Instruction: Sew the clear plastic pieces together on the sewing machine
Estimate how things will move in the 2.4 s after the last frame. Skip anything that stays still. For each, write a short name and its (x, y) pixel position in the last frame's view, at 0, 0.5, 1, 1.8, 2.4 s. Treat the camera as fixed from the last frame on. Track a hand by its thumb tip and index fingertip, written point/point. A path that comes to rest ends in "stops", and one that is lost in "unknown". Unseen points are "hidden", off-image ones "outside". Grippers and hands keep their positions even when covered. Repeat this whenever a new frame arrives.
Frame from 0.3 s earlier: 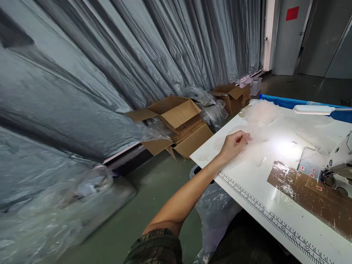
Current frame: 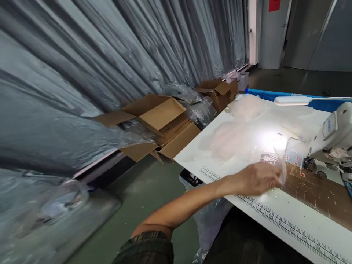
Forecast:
larger translucent white sheet: hidden hidden (308, 247) (330, 191) (336, 193)
left hand: (279, 185)/(278, 187) (287, 164)/(284, 162) (317, 232)/(318, 233) (299, 245)/(323, 216) (295, 182)/(305, 192)

